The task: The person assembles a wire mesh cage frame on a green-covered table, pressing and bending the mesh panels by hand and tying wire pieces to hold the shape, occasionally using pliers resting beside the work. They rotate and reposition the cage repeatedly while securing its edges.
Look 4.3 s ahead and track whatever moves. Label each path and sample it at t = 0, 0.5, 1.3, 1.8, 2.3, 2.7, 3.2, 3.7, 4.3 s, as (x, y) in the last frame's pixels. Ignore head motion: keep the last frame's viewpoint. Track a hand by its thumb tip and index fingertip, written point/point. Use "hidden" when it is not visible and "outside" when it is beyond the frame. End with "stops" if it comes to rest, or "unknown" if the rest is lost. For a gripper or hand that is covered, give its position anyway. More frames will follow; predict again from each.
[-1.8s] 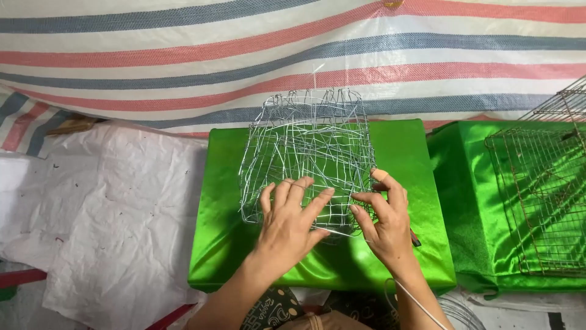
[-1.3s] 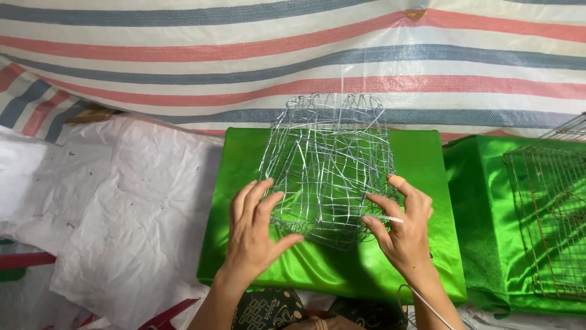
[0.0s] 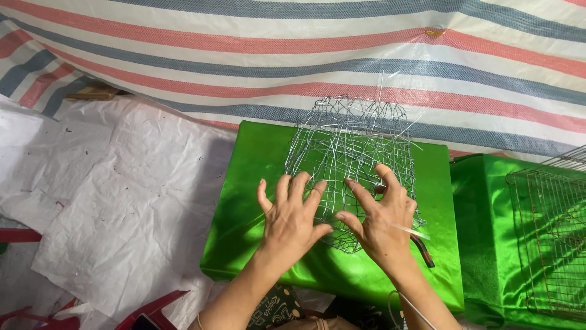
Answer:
left hand: (328, 227)/(322, 184) (326, 228)/(323, 181) (328, 228)/(323, 182) (327, 228)/(330, 181) (328, 225)/(334, 182) (315, 201)/(317, 196) (320, 203)/(332, 178) (313, 202)/(321, 179) (316, 202)/(321, 189)
right hand: (332, 211)/(348, 182) (330, 209)/(345, 182) (341, 221)/(356, 182) stops

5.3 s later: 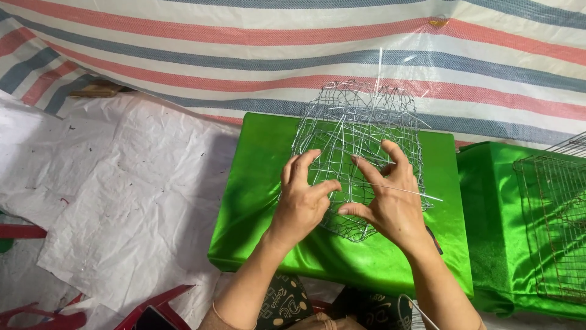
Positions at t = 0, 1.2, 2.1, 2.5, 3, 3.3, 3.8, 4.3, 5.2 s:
silver wire mesh cage: (357, 159) (356, 159) (356, 157) (357, 157) (361, 159) (356, 158) (361, 156) (354, 165) (357, 140)
left hand: (325, 189)/(338, 187) (320, 186)/(334, 185) (319, 188)/(340, 174) (321, 188)/(338, 167) (352, 208)/(343, 163) (344, 201)/(338, 159) (342, 206)/(341, 172) (290, 162)/(287, 151) (292, 188)/(289, 160)
right hand: (334, 213)/(355, 158) (352, 191)/(359, 164) (350, 177)/(351, 169) (350, 176)/(353, 172) (359, 175)/(357, 167) (397, 183)/(393, 169) (415, 194)/(428, 168) (409, 180)/(421, 160) (397, 204)/(410, 163)

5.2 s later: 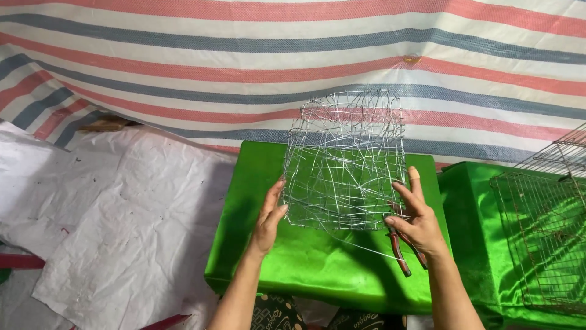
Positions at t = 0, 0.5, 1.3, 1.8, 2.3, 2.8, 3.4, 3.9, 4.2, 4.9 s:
silver wire mesh cage: (345, 161) (344, 172) (340, 175) (337, 179) (348, 181) (352, 168) (346, 166) (347, 176) (353, 174) (361, 171)
left hand: (287, 206)/(284, 180) (298, 208)/(290, 194) (295, 221)/(272, 188) (287, 235)/(267, 202) (284, 253)/(266, 209) (291, 241)/(270, 201) (275, 238)/(269, 209) (294, 234)/(283, 210) (329, 234)/(328, 214) (354, 229)/(360, 209)
right hand: (385, 220)/(394, 182) (387, 236)/(390, 201) (380, 242)/(396, 205) (386, 236)/(400, 201) (382, 263)/(403, 227) (374, 248)/(398, 224) (373, 239)/(403, 219) (382, 235)/(394, 202) (377, 228)/(385, 208) (394, 234)/(429, 208)

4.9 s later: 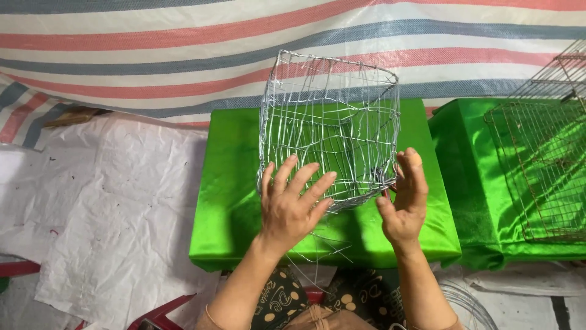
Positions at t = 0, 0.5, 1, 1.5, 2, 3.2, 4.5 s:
left hand: (330, 197)/(334, 174) (329, 196)/(331, 174) (328, 195)/(330, 174) (334, 199)/(330, 174) (343, 182)/(331, 166) (333, 190)/(342, 165) (337, 196)/(335, 165)
right hand: (373, 196)/(408, 163) (372, 180)/(390, 157) (376, 176)/(389, 156) (368, 181)/(386, 160) (369, 182)/(386, 162) (353, 198)/(364, 189) (352, 194)/(358, 190)

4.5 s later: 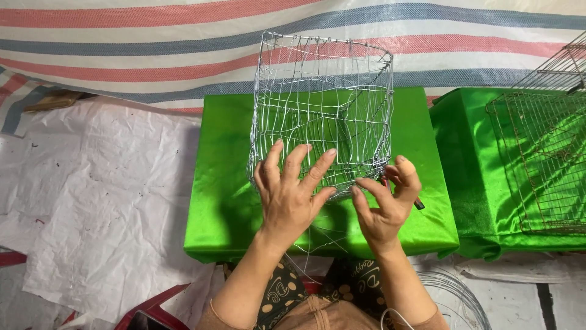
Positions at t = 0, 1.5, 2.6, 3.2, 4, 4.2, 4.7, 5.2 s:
silver wire mesh cage: (322, 117) (327, 196) (298, 202) (298, 199) (303, 197) (301, 201) (300, 204) (307, 160)
left hand: (336, 185)/(336, 154) (262, 145)/(245, 117) (249, 194)/(244, 178) (248, 177)/(249, 161) (255, 190)/(256, 183) (255, 188)/(253, 191) (256, 193)/(249, 197) (241, 139)/(239, 160)
right hand: (352, 184)/(358, 180) (373, 177)/(373, 130) (332, 213)/(328, 200) (313, 187)/(313, 189) (343, 197)/(339, 186) (313, 197)/(312, 190) (396, 171)/(388, 167) (388, 158)/(382, 132)

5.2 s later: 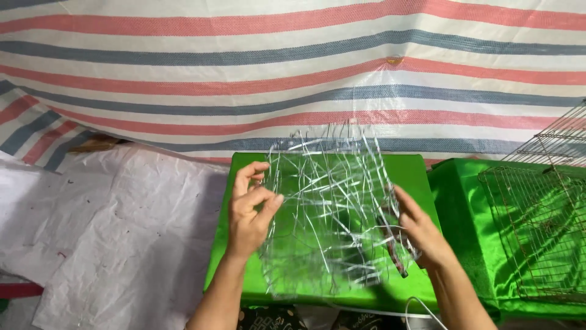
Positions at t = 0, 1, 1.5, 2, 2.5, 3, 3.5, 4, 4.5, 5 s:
silver wire mesh cage: (330, 211) (327, 189) (324, 184) (325, 182) (331, 181) stops
left hand: (281, 192)/(276, 209) (285, 214)/(288, 200) (298, 220)/(292, 221) (287, 218)/(289, 207) (303, 215)/(309, 204) (315, 207)/(319, 192) (321, 201)/(321, 206) (296, 169)/(295, 153) (314, 191)/(318, 182) (313, 189)/(321, 180)
right hand: (399, 214)/(394, 188) (379, 181)/(366, 155) (387, 217)/(379, 197) (348, 214)/(342, 197) (338, 204)/(331, 198) (343, 204)/(357, 197) (336, 193)/(357, 186) (351, 213)/(351, 200) (340, 208)/(338, 197) (337, 210)/(336, 203)

